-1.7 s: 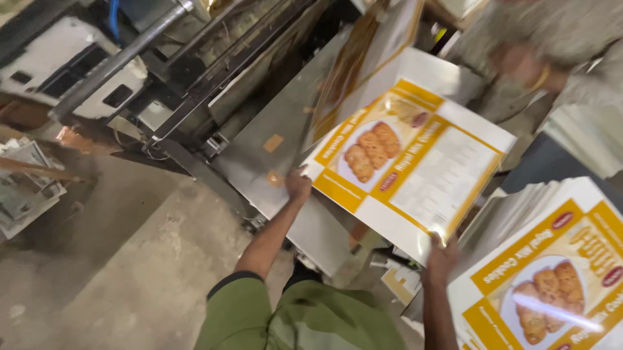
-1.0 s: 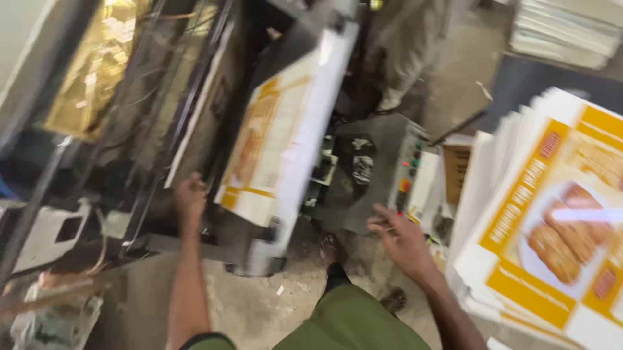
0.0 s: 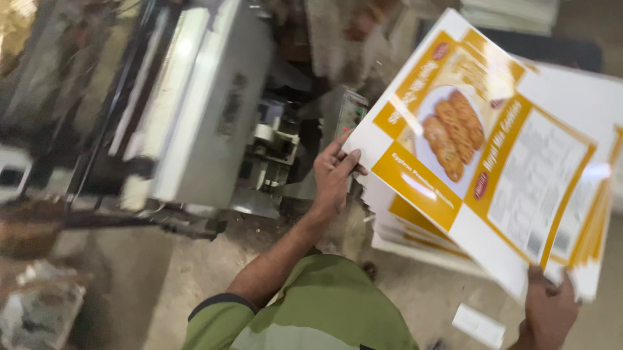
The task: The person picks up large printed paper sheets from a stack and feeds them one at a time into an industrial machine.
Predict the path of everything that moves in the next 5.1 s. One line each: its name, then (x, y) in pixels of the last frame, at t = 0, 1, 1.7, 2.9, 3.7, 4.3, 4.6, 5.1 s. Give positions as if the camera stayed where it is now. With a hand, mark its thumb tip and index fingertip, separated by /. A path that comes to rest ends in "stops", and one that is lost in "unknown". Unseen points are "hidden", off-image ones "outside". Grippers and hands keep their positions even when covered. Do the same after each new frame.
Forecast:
printed cookie box sheet: (482, 156) (243, 120) hidden hidden hidden hidden hidden hidden
printed cookie box sheet: (579, 185) (579, 185) (495, 164) (268, 119) hidden hidden (194, 116) (194, 116)
printed cookie box sheet: hidden hidden hidden (449, 149) (509, 141) (501, 150) (395, 95) (295, 120)
left hand: (357, 155)/(355, 135) (186, 170)/(184, 174) (377, 196)/(363, 176) (218, 177)/(214, 169) (291, 149)/(291, 141) (381, 146)/(377, 122) (272, 146)/(268, 130) (220, 171)/(219, 164)
right hand: (519, 264)/(562, 262) (277, 165)/(284, 156) (470, 242)/(505, 243) (330, 161)/(338, 152) (504, 212)/(522, 202) (540, 272)/(558, 266) (439, 198)/(447, 184) (324, 161)/(333, 153)

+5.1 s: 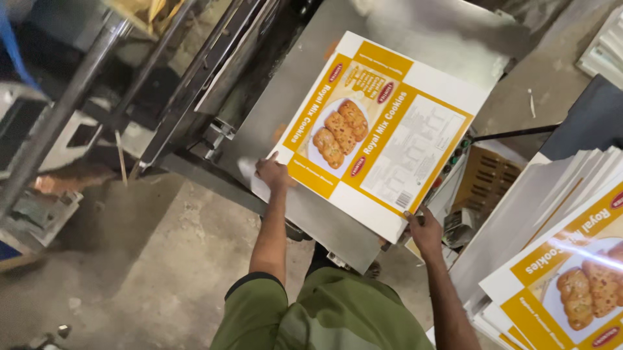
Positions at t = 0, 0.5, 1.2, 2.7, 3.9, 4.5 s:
printed cookie box sheet: (579, 282) (579, 282) outside hidden (355, 52) (355, 52)
printed cookie box sheet: hidden hidden (559, 270) (559, 270) (465, 152) (374, 124)
left hand: (277, 160)/(278, 151) (265, 130)/(271, 119) (523, 294)/(528, 270) (317, 151)/(322, 144) (338, 177)/(338, 161) (278, 155)/(270, 147)
right hand: (406, 213)/(416, 205) (496, 278)/(521, 269) outside (546, 311)/(572, 319) (503, 268)/(521, 253) (406, 201)/(411, 195)

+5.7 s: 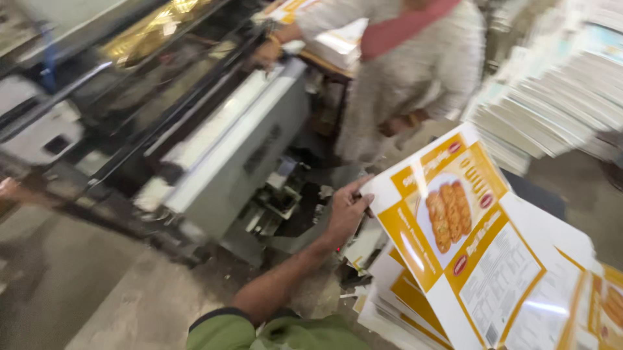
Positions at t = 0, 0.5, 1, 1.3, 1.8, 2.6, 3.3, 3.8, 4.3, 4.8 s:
printed cookie box sheet: (467, 238) (332, 165) (301, 157) hidden hidden (298, 87) hidden hidden hidden hidden
printed cookie box sheet: (550, 292) (550, 292) (550, 292) (550, 292) (489, 251) (352, 166) (279, 144) stops
printed cookie box sheet: hidden hidden hidden hidden hidden (422, 188) (422, 188) (505, 229) (473, 224) (338, 155)
left hand: (371, 198)/(372, 179) (256, 191)/(257, 182) (234, 193)/(229, 187) (218, 142)/(222, 134) (395, 246)/(394, 223) (266, 178)/(267, 169) (215, 152)/(215, 147) (387, 218)/(384, 204) (389, 189)/(389, 175) (263, 180)/(264, 171)
right hand: (477, 323)/(489, 319) (361, 211)/(372, 204) (322, 195)/(327, 192) (389, 214)/(402, 208) (464, 316)/(490, 327) (374, 208)/(385, 201) (328, 181)/(323, 179) (491, 311)/(521, 320) (501, 323)/(521, 330) (370, 197)/(382, 189)

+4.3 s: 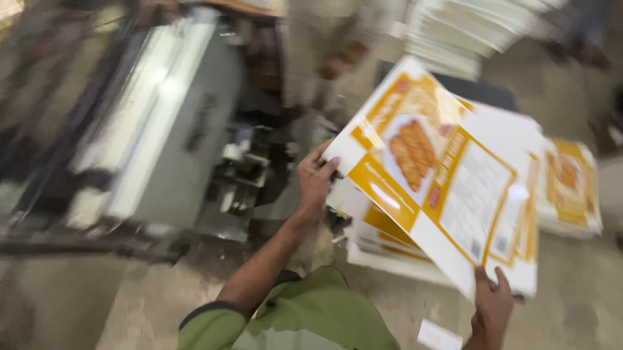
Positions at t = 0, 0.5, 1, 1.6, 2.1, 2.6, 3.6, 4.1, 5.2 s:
printed cookie box sheet: (433, 175) (283, 126) (254, 130) hidden hidden (213, 62) (213, 62) (213, 62) hidden
printed cookie box sheet: (511, 209) (511, 209) (511, 209) (461, 167) (446, 174) (308, 122) hidden hidden hidden
printed cookie box sheet: hidden hidden hidden hidden (505, 208) (505, 208) (505, 208) (481, 166) (274, 123)
left hand: (337, 161)/(335, 143) (211, 173)/(209, 162) (180, 175)/(180, 172) (326, 170)/(323, 163) (355, 160)/(355, 148) (222, 165)/(219, 155) (205, 130)/(205, 121) (393, 189)/(389, 168) (200, 166)/(198, 158)
right hand: (474, 264)/(494, 263) (327, 166)/(338, 153) (286, 171)/(294, 163) (455, 236)/(485, 237) (485, 268)/(507, 269) (346, 169)/(354, 157) (435, 194)/(465, 192) (479, 242)/(500, 246) (309, 157)/(314, 153)

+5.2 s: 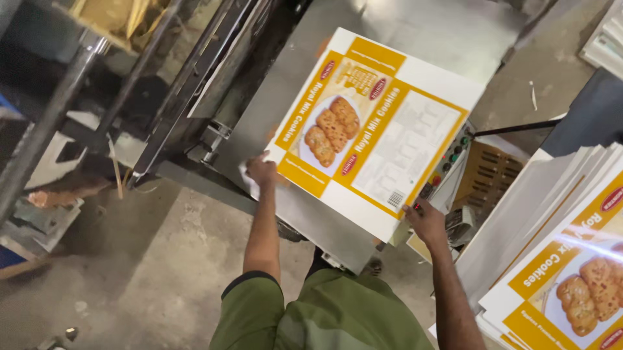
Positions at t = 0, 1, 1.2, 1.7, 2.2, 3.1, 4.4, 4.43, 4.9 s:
printed cookie box sheet: (368, 131) hidden hidden (346, 71) (346, 71) (346, 71) hidden hidden hidden
printed cookie box sheet: (579, 287) outside outside (464, 159) (377, 120) hidden hidden hidden hidden
printed cookie box sheet: hidden hidden (588, 284) (588, 284) (588, 284) outside (381, 110) (377, 112) hidden
left hand: (268, 159)/(267, 147) (523, 310)/(529, 284) (570, 303)/(580, 273) (334, 173)/(334, 157) (273, 151)/(272, 141) (539, 307)/(542, 279) (279, 143)/(278, 133) (276, 141)/(274, 132) (392, 146)/(396, 139)
right hand: (406, 205)/(412, 197) outside outside (498, 260)/(510, 247) (412, 202)/(419, 194) outside (424, 185)/(426, 177) (422, 184)/(420, 175) outside

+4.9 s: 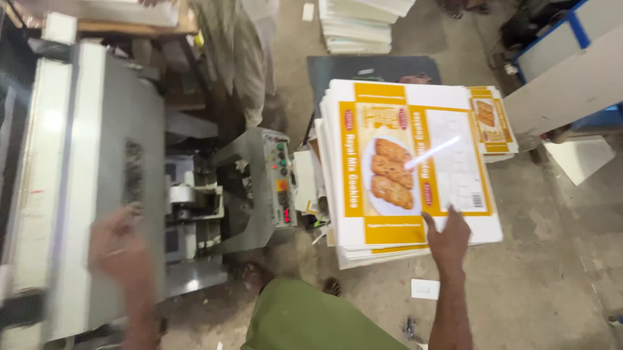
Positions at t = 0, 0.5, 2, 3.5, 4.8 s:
printed cookie box sheet: (414, 163) (397, 166) hidden (140, 86) (140, 86)
printed cookie box sheet: hidden hidden (395, 148) (220, 161) hidden
printed cookie box sheet: hidden hidden hidden (382, 165) (404, 143)
left hand: (144, 220)/(141, 213) (344, 219)/(335, 202) (70, 231)/(70, 222) (166, 236)/(159, 227) (339, 198)/(330, 185)
right hand: (415, 214)/(440, 205) (442, 235)/(461, 228) (335, 200)/(348, 182) (284, 198)/(291, 184) (433, 215)/(447, 209)

